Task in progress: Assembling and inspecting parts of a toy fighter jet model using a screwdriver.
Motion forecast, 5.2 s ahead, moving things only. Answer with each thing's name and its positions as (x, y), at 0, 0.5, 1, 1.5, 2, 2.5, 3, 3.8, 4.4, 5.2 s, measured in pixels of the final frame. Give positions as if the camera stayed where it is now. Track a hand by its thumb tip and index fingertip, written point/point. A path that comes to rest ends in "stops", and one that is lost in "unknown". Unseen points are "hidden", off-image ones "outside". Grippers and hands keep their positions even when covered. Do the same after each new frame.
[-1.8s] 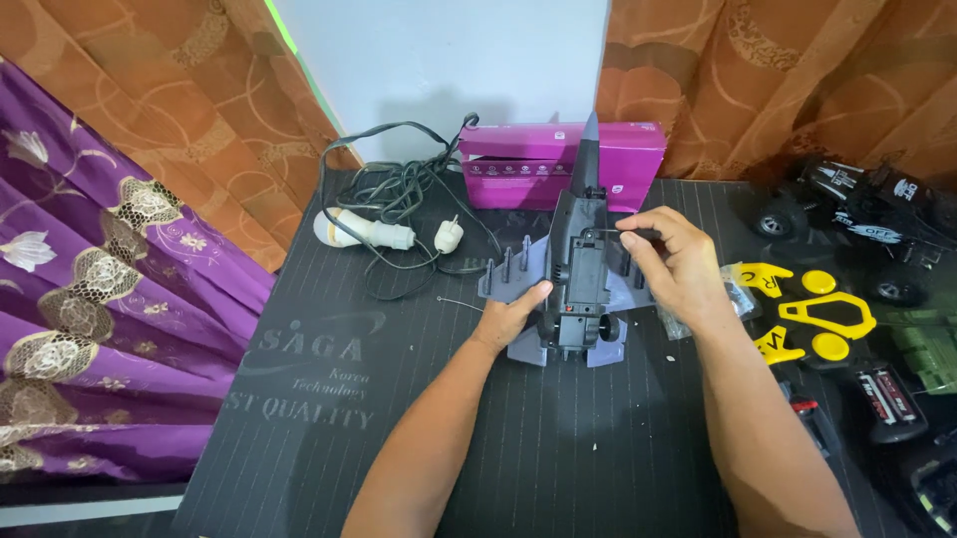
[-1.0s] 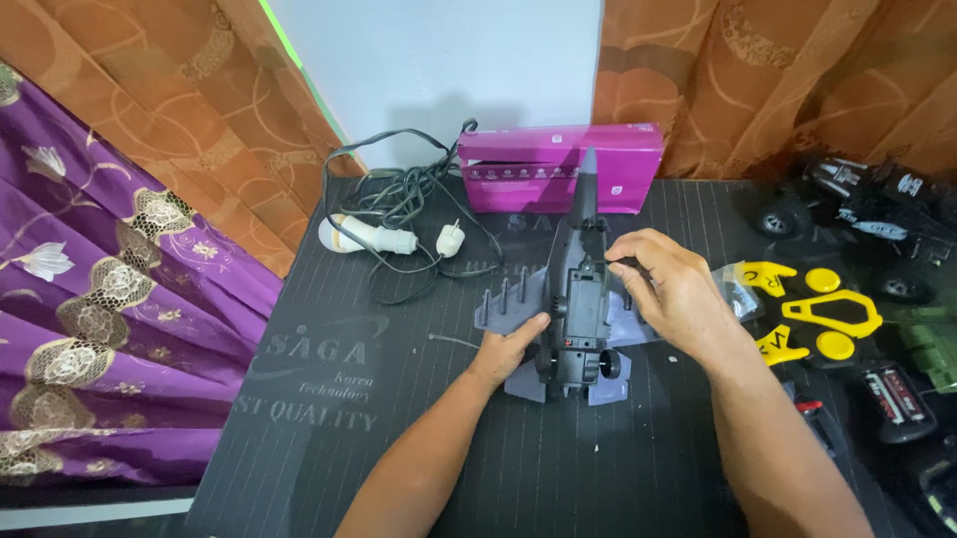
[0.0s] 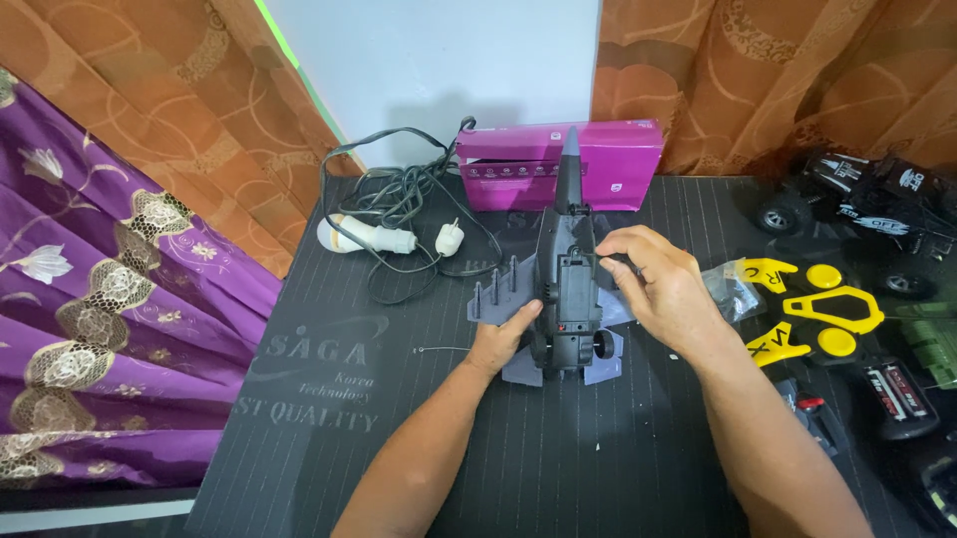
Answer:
small screwdriver: (597, 254) (597, 254) (602, 250) (600, 254) (602, 254) (600, 252) (605, 246) (613, 248) (605, 256) (624, 258)
right hand: (606, 265)/(603, 249) (607, 264)/(604, 249) (608, 257)/(610, 245) (610, 266)/(615, 254) (606, 262)/(615, 259) (603, 262)/(614, 258) (617, 254)/(633, 251) (620, 257)/(635, 251) (611, 267)/(630, 263) (628, 269)/(640, 260)

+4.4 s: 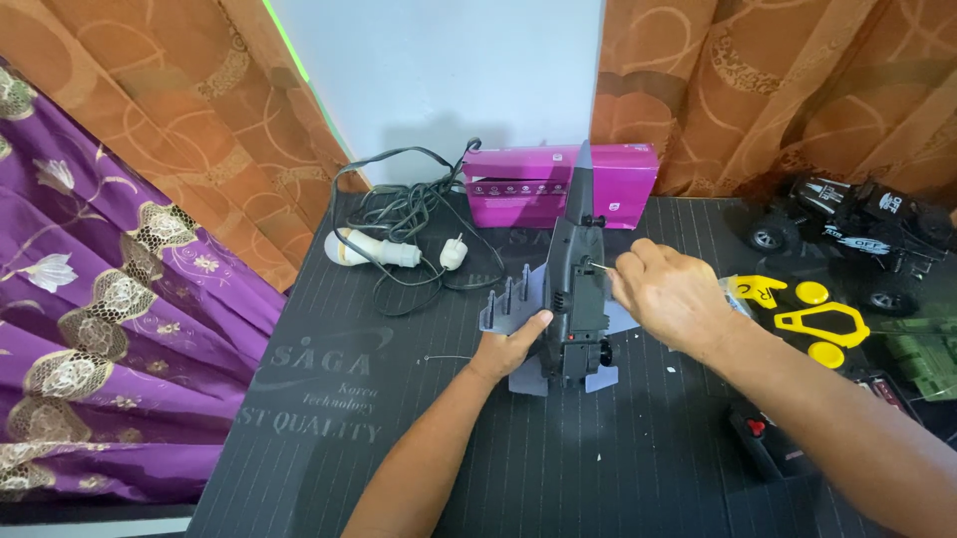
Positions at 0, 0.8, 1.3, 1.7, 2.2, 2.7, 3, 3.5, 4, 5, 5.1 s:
gray toy fighter jet: (573, 300) (582, 302) (585, 301) (587, 303) (584, 300) (586, 302) stops
small screwdriver: (606, 269) (623, 272) (621, 269) (625, 274) (635, 272) (625, 275) (625, 274) (626, 275) (634, 275) stops
left hand: (546, 316)/(547, 308) (552, 320)/(553, 308) (554, 321)/(557, 310) (557, 323)/(558, 313) (553, 320)/(556, 313) (555, 322)/(557, 311) (556, 322)/(559, 315) (557, 323)/(559, 315) (565, 322)/(564, 312) (565, 324)/(564, 325) (566, 323)/(564, 324)
right hand: (611, 280)/(629, 277) (628, 282)/(639, 274) (650, 292)/(633, 270) (653, 294)/(638, 267) (654, 294)/(650, 277) (642, 297)/(642, 278) (644, 299)/(640, 278) (647, 298)/(640, 276) (646, 290)/(650, 278) (664, 300)/(655, 281) (665, 302)/(650, 276)

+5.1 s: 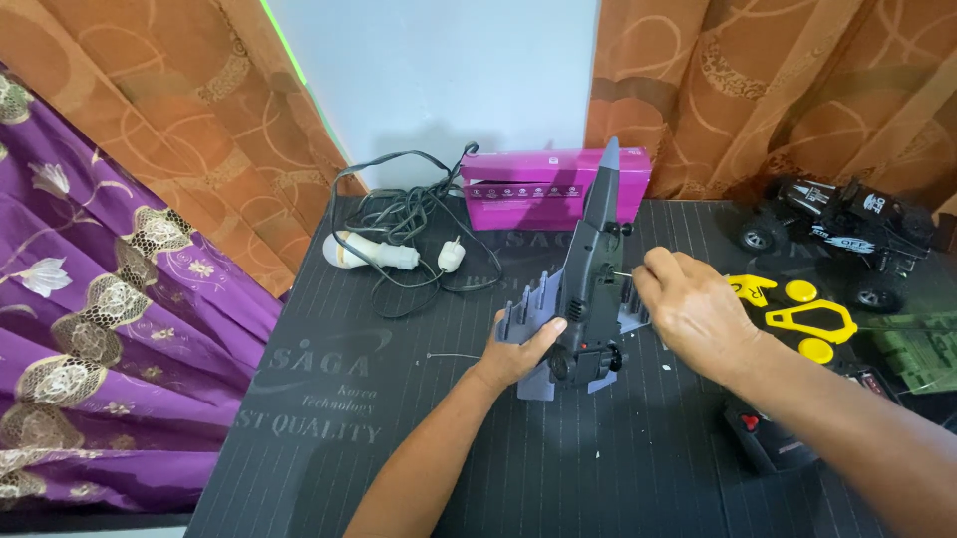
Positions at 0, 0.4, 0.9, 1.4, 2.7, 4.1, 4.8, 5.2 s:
gray toy fighter jet: (588, 305) (591, 305) (592, 304) (594, 303) (594, 303) (575, 284) stops
left hand: (561, 326)/(558, 327) (564, 328)/(562, 335) (566, 326)/(559, 338) (568, 329)/(560, 342) (570, 328)/(560, 345) (553, 311)/(544, 301) stops
right hand: (658, 303)/(643, 278) (653, 294)/(659, 287) (659, 310)/(646, 283) (657, 294)/(660, 286) (654, 296)/(662, 291) (642, 288)/(635, 266) (643, 284)/(635, 261) (638, 281)/(633, 266)

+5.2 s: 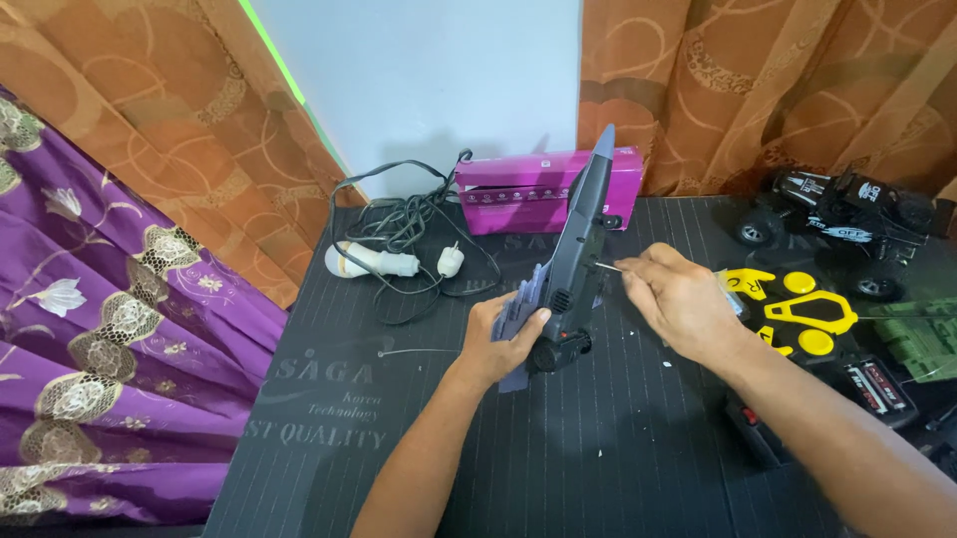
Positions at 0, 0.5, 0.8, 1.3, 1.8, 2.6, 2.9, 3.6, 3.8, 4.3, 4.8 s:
small screwdriver: (615, 269) (613, 270) (617, 273) (620, 274) (622, 278) (616, 275) (630, 282) (631, 277) (633, 283) (627, 276) (635, 282)
right hand: (625, 283)/(621, 268) (630, 285)/(624, 270) (633, 291)/(619, 268) (634, 290)/(627, 273) (630, 288)/(620, 273) (637, 293)/(622, 268) (640, 293)/(634, 280) (645, 288)/(638, 272) (650, 294)/(637, 287) (643, 296)/(639, 275) (647, 294)/(649, 284)

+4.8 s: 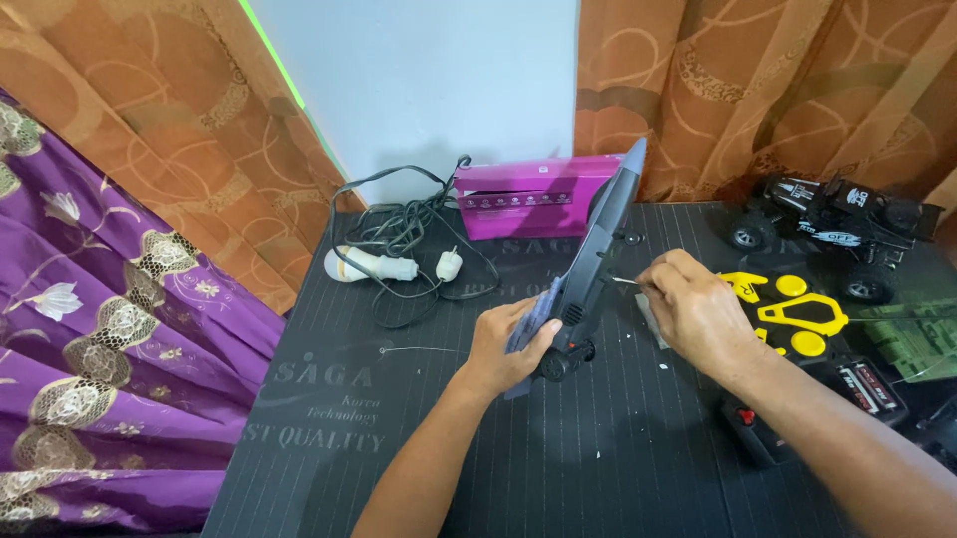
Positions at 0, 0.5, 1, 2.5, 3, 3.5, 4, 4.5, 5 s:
gray toy fighter jet: (574, 299) (573, 294) (524, 293) (515, 318) (537, 327) (550, 334) stops
small screwdriver: (632, 282) (634, 289) (638, 303) (606, 314) (646, 341) (603, 298) (583, 306) (582, 310) (594, 313)
left hand: (556, 323)/(552, 297) (552, 321)/(547, 301) (496, 300)/(493, 283) (485, 321)/(485, 302) (507, 330)/(507, 308) (517, 337)/(516, 325) (520, 336)/(516, 319) stops
right hand: (644, 294)/(646, 284) (639, 299)/(637, 294) (630, 311)/(628, 300) (607, 322)/(610, 318) (654, 353)/(647, 344) (624, 312)/(609, 298) (600, 317)/(591, 306) (590, 319)/(593, 314) (604, 322)/(606, 317)

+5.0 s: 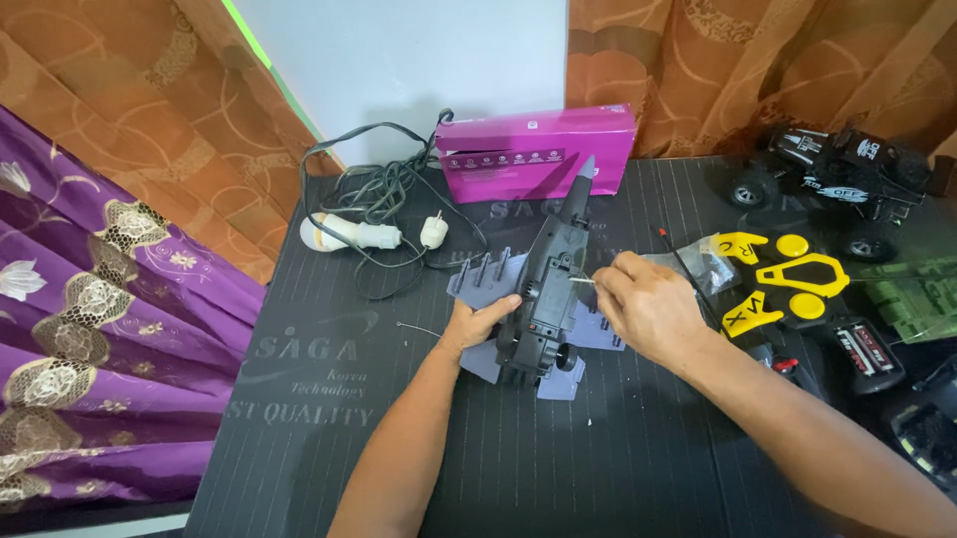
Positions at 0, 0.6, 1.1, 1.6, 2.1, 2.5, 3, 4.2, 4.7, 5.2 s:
small screwdriver: (589, 279) (577, 307) (570, 314) (581, 258) (577, 255) (575, 249) (586, 247) (580, 255) (583, 245) (570, 268)
left hand: (516, 301)/(512, 282) (512, 294)/(511, 278) (514, 293)/(511, 279) (515, 294)/(510, 281) (514, 295)/(509, 285) (517, 299)/(515, 282) (519, 302)/(516, 283) (521, 301)/(516, 286) (513, 296)/(510, 286) (494, 280)/(498, 247)
right hand: (599, 288)/(602, 283) (588, 319)/(591, 310) (580, 327)/(585, 316) (597, 270)/(590, 256) (591, 266)/(588, 255) (586, 261)/(590, 258) (607, 255)/(595, 247) (591, 258)/(582, 255) (596, 252)/(589, 244) (574, 279)/(568, 269)

